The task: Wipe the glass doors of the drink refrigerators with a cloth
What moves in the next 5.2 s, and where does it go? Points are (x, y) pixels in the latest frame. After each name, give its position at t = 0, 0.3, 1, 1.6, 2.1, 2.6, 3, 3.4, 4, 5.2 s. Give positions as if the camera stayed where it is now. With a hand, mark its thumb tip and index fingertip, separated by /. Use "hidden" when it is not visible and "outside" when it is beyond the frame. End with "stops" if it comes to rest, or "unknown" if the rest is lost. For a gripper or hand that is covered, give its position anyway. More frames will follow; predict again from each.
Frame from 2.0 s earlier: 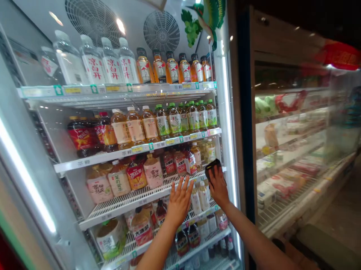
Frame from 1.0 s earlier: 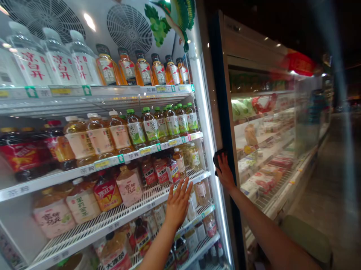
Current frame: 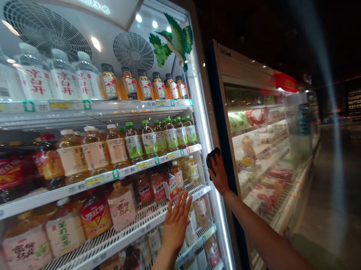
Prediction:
dark gray cleaning cloth: (214, 159) (215, 152) (203, 171) (202, 164) (190, 169) (180, 167) (174, 178) (154, 202) (145, 192) (80, 213)
left hand: (191, 217)/(192, 198) (191, 218)/(192, 199) (184, 214)/(184, 195) (166, 217)/(163, 196) (153, 225)/(147, 202) (138, 235)/(131, 211) (129, 242)/(121, 217) unknown
right hand: (211, 171)/(212, 160) (210, 162)/(213, 151) (203, 179)/(201, 168) (198, 174)/(197, 163) (188, 180)/(184, 171) (175, 182)/(173, 170) (169, 194)/(165, 183) (157, 212)/(145, 207) (144, 209)/(132, 199) (82, 238)/(58, 226)

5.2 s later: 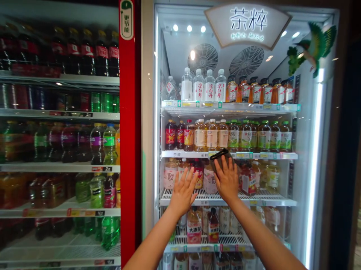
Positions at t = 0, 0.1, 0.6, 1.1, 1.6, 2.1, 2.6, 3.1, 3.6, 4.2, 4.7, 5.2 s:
dark gray cleaning cloth: (221, 160) (217, 173) (204, 173) (193, 175) (182, 175) (167, 181) (157, 186) (151, 181) (152, 154) (148, 176) (147, 169) (158, 154)
left hand: (199, 193)/(198, 173) (198, 194)/(197, 174) (187, 195)/(183, 175) (172, 197)/(169, 176) (162, 198)/(159, 177) (149, 200)/(146, 180) (139, 201)/(133, 180) (131, 202)/(126, 182) (131, 195)/(125, 176) (137, 190)/(132, 171) (134, 190)/(129, 172) (162, 169)/(159, 151)
right hand: (216, 174)/(217, 161) (217, 184)/(213, 172) (207, 185)/(199, 173) (197, 188)/(189, 176) (186, 186)/(176, 174) (172, 189)/(157, 183) (159, 193)/(144, 190) (155, 194)/(139, 190) (154, 171)/(141, 163) (151, 183)/(135, 179) (150, 178)/(136, 171) (167, 159)/(168, 146)

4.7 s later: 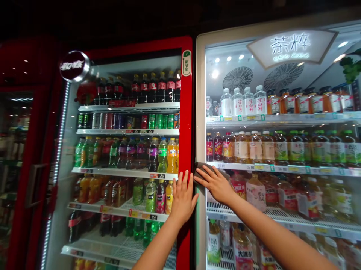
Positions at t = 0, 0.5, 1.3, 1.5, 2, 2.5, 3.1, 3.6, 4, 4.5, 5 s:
dark gray cleaning cloth: (203, 173) (215, 159) (229, 157) (229, 167) (235, 167) (241, 167) (247, 154) (255, 151) (282, 166) (291, 166) (307, 171)
left hand: (195, 191)/(193, 174) (218, 174)/(217, 157) (237, 169)/(237, 153) (234, 175)/(238, 160) (240, 177)/(245, 161) (245, 173)/(250, 158) (254, 166)/(259, 151) (264, 163)/(266, 147) (286, 177)/(295, 163) (296, 179)/(306, 164) (311, 185)/(325, 170)
right hand: (206, 182)/(195, 174) (226, 164)/(223, 152) (275, 187)/(262, 176) (276, 194)/(265, 184) (278, 194)/(267, 185) (280, 195)/(269, 184) (292, 192)/(282, 177) (309, 187)/(309, 169) (321, 189)/(317, 172) (331, 187)/(326, 169) (350, 185)/(334, 170)

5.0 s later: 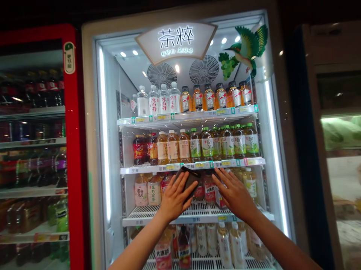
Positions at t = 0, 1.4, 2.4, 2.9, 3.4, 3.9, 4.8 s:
dark gray cleaning cloth: (188, 180) (215, 153) (241, 145) (256, 148) (280, 162) (287, 155) (268, 148)
left hand: (193, 193)/(197, 178) (223, 167)/(225, 150) (250, 163)/(254, 144) (267, 168)/(270, 148) (289, 181)/(296, 163) (295, 170)/(302, 152) (274, 164)/(282, 146)
right hand: (222, 189)/(211, 176) (260, 191)/(246, 179) (284, 183)/(274, 167) (297, 184)/(292, 168) (312, 181)/(299, 166) (315, 166)/(303, 153) (299, 160)/(285, 152)

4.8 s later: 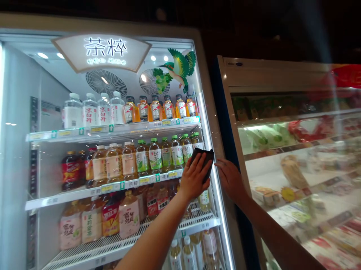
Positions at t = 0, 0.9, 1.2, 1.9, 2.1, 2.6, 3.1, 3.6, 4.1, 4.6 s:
dark gray cleaning cloth: (202, 161) (170, 173) (146, 164) (147, 176) (111, 173) (92, 180) (69, 188) (45, 202) (33, 216) (20, 229)
left hand: (208, 176)/(210, 158) (179, 185)/(177, 166) (162, 176)/(159, 159) (154, 191)/(155, 173) (132, 183)/(126, 166) (115, 188)/(109, 170) (97, 194)/(87, 176) (77, 206)/(65, 188) (62, 220)/(52, 201) (44, 236)/(36, 214)
right hand: (220, 171)/(212, 164) (199, 182)/(190, 170) (197, 184)/(188, 172) (175, 196)/(162, 185) (173, 198)/(160, 186) (155, 202)/(147, 192) (142, 207)/(134, 196) (127, 215)/(117, 203) (103, 224)/(90, 213) (79, 237)/(63, 225)

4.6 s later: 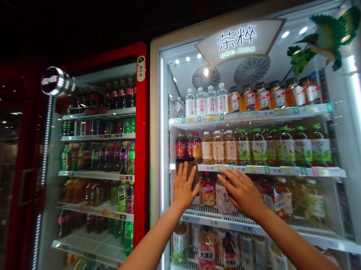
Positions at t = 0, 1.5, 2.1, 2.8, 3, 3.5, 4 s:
dark gray cleaning cloth: (187, 171) (154, 171) (155, 150) (176, 162) (159, 146) (178, 147) (198, 152)
left hand: (196, 180)/(195, 164) (162, 177)/(160, 162) (166, 160)/(161, 147) (178, 174)/(182, 160) (171, 154)/(167, 141) (186, 157)/(185, 143) (204, 162)/(208, 147)
right hand: (229, 188)/(217, 176) (200, 184)/(189, 177) (200, 184)/(189, 177) (200, 183)/(189, 177) (206, 180)/(194, 175) (237, 174)/(222, 167) (251, 177)/(235, 169)

